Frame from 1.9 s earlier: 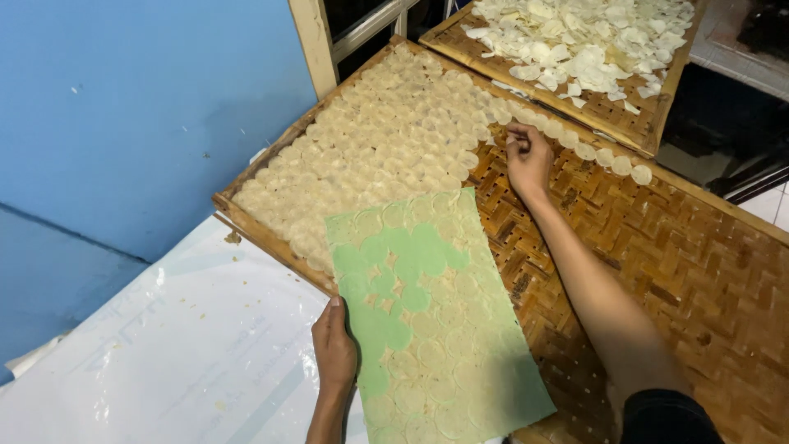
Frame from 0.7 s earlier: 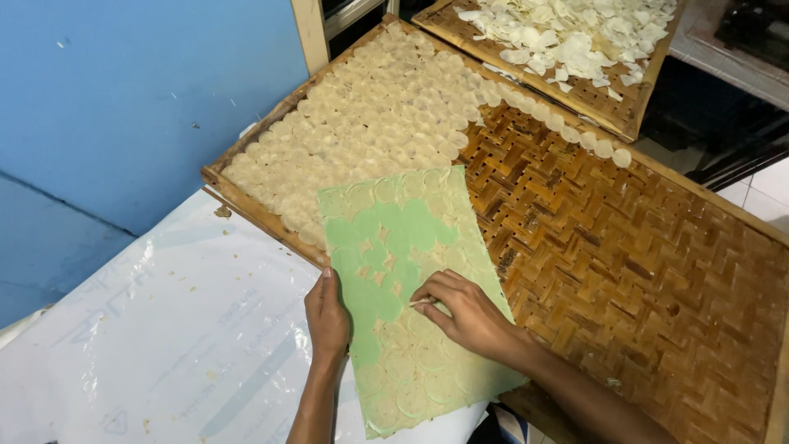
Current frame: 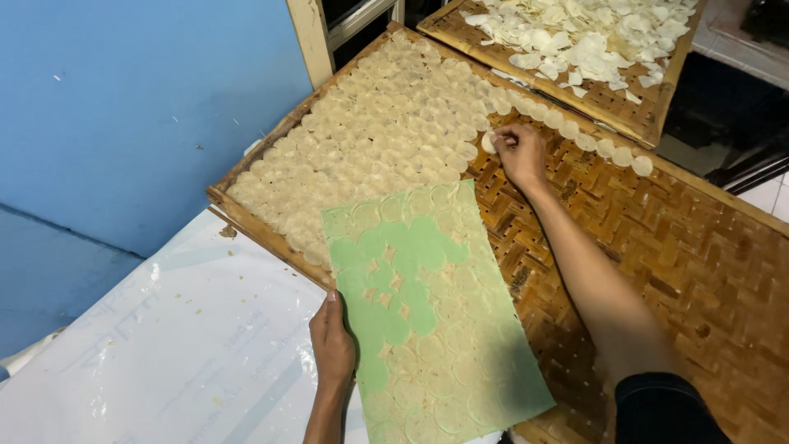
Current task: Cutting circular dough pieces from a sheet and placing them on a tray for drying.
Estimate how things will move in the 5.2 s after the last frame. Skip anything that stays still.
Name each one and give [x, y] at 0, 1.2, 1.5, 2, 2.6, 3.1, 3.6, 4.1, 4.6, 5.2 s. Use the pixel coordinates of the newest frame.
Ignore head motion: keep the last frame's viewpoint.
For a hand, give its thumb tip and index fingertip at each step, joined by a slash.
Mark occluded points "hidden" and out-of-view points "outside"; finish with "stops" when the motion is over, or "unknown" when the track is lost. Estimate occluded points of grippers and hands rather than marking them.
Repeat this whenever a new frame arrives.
green sheet with cut dough: [429, 314] [420, 318] [416, 316] [413, 306] [418, 303] [421, 292] [425, 296] [399, 291] [404, 291] [407, 295]
round dough piece: hidden [422, 348] [422, 348] [428, 341] [494, 180] [516, 111] [514, 107] hidden hidden hidden
left hand: [332, 297]/[360, 298] [330, 294]/[358, 307] [333, 297]/[357, 306] [329, 299]/[350, 302] [331, 294]/[352, 306] [333, 294]/[356, 301] [333, 295]/[355, 305] [312, 296]/[332, 296] [314, 300]/[330, 287] [318, 302]/[333, 289]
right hand: [496, 142]/[496, 136] [421, 295]/[414, 288] [432, 346]/[422, 339] [429, 341]/[427, 341] [505, 179]/[501, 170] [531, 110]/[526, 101] [528, 106]/[524, 94] [454, 209]/[446, 200] [405, 328]/[395, 324] [416, 330]/[394, 327]

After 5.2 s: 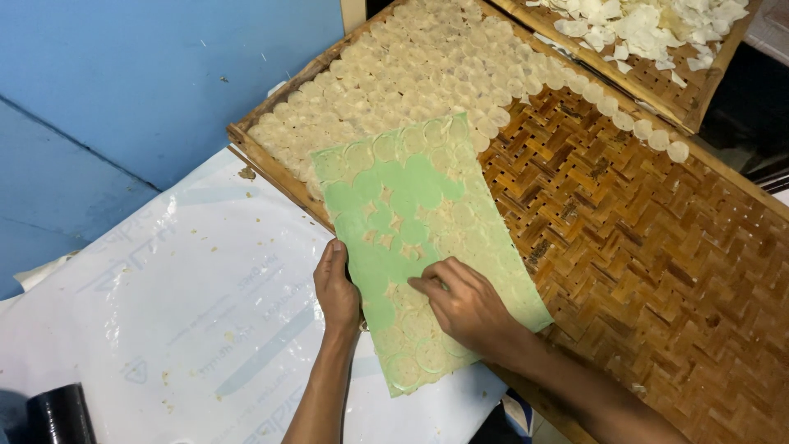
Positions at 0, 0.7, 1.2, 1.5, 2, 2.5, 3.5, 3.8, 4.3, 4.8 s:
round dough piece: [413, 294] [416, 296] [509, 154] [538, 97] [551, 84] hidden hidden hidden hidden hidden
round dough piece: hidden hidden hidden hidden hidden hidden [446, 267] [473, 245] [466, 257] [451, 256]
right hand: [432, 282]/[411, 277] [425, 287]/[415, 284] [523, 153]/[520, 146] [552, 98]/[549, 89] [554, 85]/[556, 73] [438, 293]/[427, 286] [460, 270]/[456, 262] [477, 249]/[474, 241] [479, 260]/[470, 255] [460, 258]/[458, 251]

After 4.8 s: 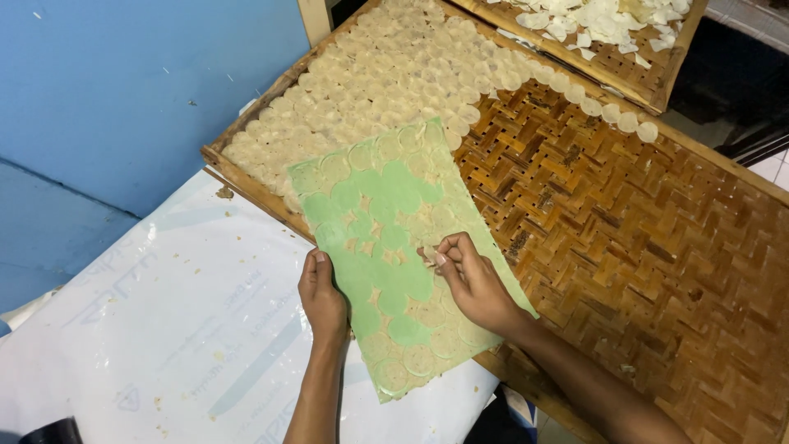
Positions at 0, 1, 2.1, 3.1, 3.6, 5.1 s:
green sheet with cut dough: [404, 257] [414, 263] [418, 252] [408, 268] [411, 270] [416, 271]
round dough piece: [433, 257] [400, 232] [533, 80] hidden hidden hidden
left hand: [317, 257]/[332, 250] [362, 255]/[359, 258] [353, 258]/[360, 258] [342, 259]/[352, 255] [344, 258]/[355, 255] [373, 270]/[370, 244]
right hand: [442, 258]/[440, 251] [406, 236]/[404, 230] [548, 82]/[544, 72] [449, 254]/[445, 249] [450, 256]/[447, 252] [398, 257]/[386, 259]

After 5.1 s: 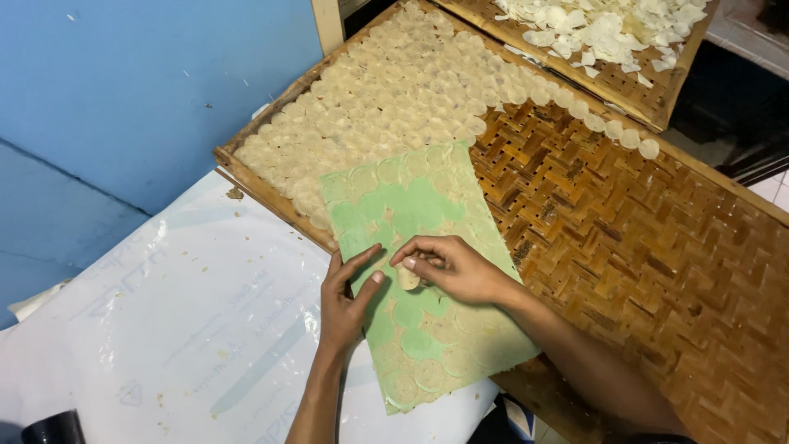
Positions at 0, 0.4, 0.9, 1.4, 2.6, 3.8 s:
round dough piece: [408, 276] [417, 242] [497, 172] [525, 103] hidden hidden
round dough piece: hidden hidden hidden hidden [456, 229] [495, 183]
left hand: [384, 274]/[380, 249] [381, 272]/[382, 259] [373, 268]/[376, 258] [357, 261]/[328, 226] [334, 254]/[325, 232] [335, 252]/[330, 232]
right hand: [408, 262]/[397, 264] [420, 236]/[408, 222] [505, 167]/[503, 160] [534, 99]/[531, 91] [457, 230]/[460, 224] [505, 182]/[500, 170]

